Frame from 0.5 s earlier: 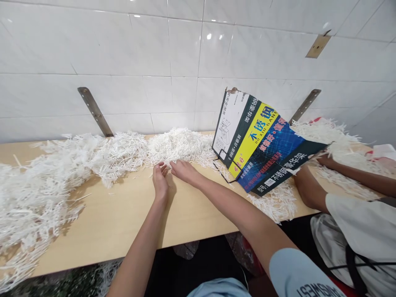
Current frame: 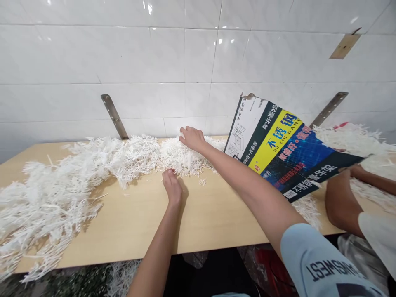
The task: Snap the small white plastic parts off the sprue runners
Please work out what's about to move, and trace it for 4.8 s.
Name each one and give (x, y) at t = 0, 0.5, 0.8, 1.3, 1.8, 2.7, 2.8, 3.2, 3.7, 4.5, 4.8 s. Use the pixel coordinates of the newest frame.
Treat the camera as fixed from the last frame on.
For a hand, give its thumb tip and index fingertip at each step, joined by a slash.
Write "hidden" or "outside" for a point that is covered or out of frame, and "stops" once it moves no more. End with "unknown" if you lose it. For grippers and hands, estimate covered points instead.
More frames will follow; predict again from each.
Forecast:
white plastic branched sprue runner: hidden hidden hidden hidden hidden hidden hidden hidden (164, 189) (115, 173) (115, 183)
right hand: (181, 137)/(181, 132) (193, 178)/(193, 167) (182, 195)/(176, 181) (219, 176)/(228, 167) (208, 176)/(216, 165) (206, 199)/(203, 196) (206, 199)/(203, 196) (207, 199)/(202, 195) (177, 190)/(172, 190) (119, 165)/(109, 161) (137, 186)/(131, 184)

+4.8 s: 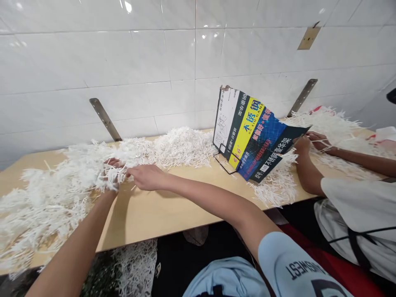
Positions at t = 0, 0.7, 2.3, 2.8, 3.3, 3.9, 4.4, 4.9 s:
white plastic branched sprue runner: (114, 176) (127, 178) (219, 202) (219, 196) (215, 198) stops
right hand: (135, 177)/(128, 176) (144, 177)/(139, 178) (203, 171)/(207, 176) (202, 177)/(199, 175) (199, 174)/(196, 172) (207, 162)/(205, 165) (198, 172)/(197, 174) (206, 160)/(204, 166)

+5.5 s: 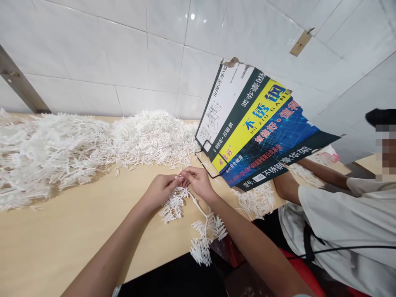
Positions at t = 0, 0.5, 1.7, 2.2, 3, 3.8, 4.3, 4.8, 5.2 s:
left hand: (183, 179)/(179, 191) (179, 173)/(178, 185) (180, 178)/(178, 168) (177, 176)/(177, 174) (177, 183)/(169, 192) (176, 178)/(171, 183) (178, 180)/(173, 186) (181, 181)/(180, 180) (179, 180)/(177, 168)
right hand: (181, 170)/(181, 175) (179, 174)/(174, 173) (187, 169)/(181, 164) (180, 175)/(178, 173) (187, 168)/(185, 167) (178, 177)/(176, 181) (175, 178)/(180, 187) (191, 166)/(187, 172) (180, 175)/(181, 181)

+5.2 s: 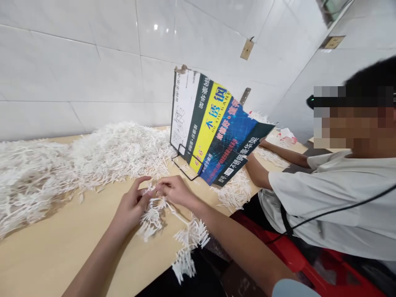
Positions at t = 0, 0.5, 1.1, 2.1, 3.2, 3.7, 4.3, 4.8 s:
white plastic branched sprue runner: (174, 223) (171, 223) (172, 219) (176, 219) (177, 221) (182, 227) (179, 223) (179, 224)
left hand: (152, 193)/(150, 180) (149, 190)/(150, 179) (147, 185)/(146, 177) (148, 188)/(151, 185) (154, 195)/(152, 203) (146, 211)/(138, 221) (152, 190)/(150, 199) (155, 195)/(148, 205)
right hand: (154, 187)/(156, 193) (149, 191)/(152, 197) (154, 183)/(150, 182) (154, 185)/(157, 190) (149, 196)/(154, 196) (165, 209)/(164, 210) (151, 190)/(155, 193) (148, 193)/(153, 196)

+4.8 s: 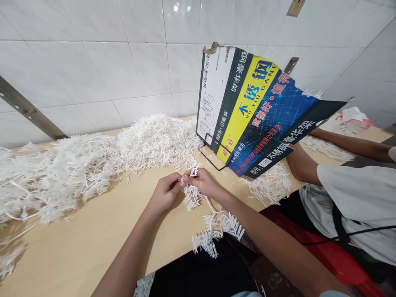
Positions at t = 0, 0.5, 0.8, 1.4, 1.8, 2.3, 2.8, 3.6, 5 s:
white plastic branched sprue runner: (210, 209) (212, 207) (211, 209) (211, 197) (212, 198) (217, 203) (213, 199) (215, 207) (214, 208)
left hand: (187, 180)/(181, 189) (182, 175)/(180, 185) (189, 182)/(182, 190) (173, 169)/(175, 171) (183, 175)/(185, 175) (179, 178)/(178, 183) (186, 179)/(186, 184) (172, 170)/(172, 180) (185, 178)/(185, 171)
right hand: (181, 179)/(185, 181) (186, 170)/(189, 174) (184, 175)/(187, 181) (184, 169)/(188, 172) (184, 172)/(185, 174) (192, 176)/(192, 178) (187, 168)/(186, 170) (186, 171)/(186, 174) (179, 179)/(183, 180)

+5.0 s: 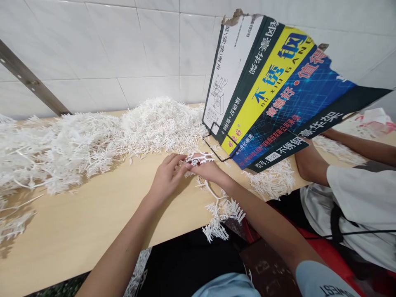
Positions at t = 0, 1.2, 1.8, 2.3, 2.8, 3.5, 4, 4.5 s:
white plastic branched sprue runner: (215, 196) (214, 196) (213, 196) (212, 195) (213, 192) (210, 190) (211, 189) (222, 190)
left hand: (189, 164)/(189, 158) (176, 158)/(181, 156) (185, 164)/(185, 171) (187, 164)/(186, 170) (182, 164)/(183, 168) (141, 153)/(145, 156) (168, 156)/(169, 145) (186, 163)/(173, 143)
right hand: (182, 165)/(185, 166) (185, 163)/(184, 165) (187, 161)/(190, 165) (188, 160)/(191, 164) (191, 150)/(195, 160) (190, 152)/(193, 163) (200, 144)/(203, 154) (216, 140)/(218, 151)

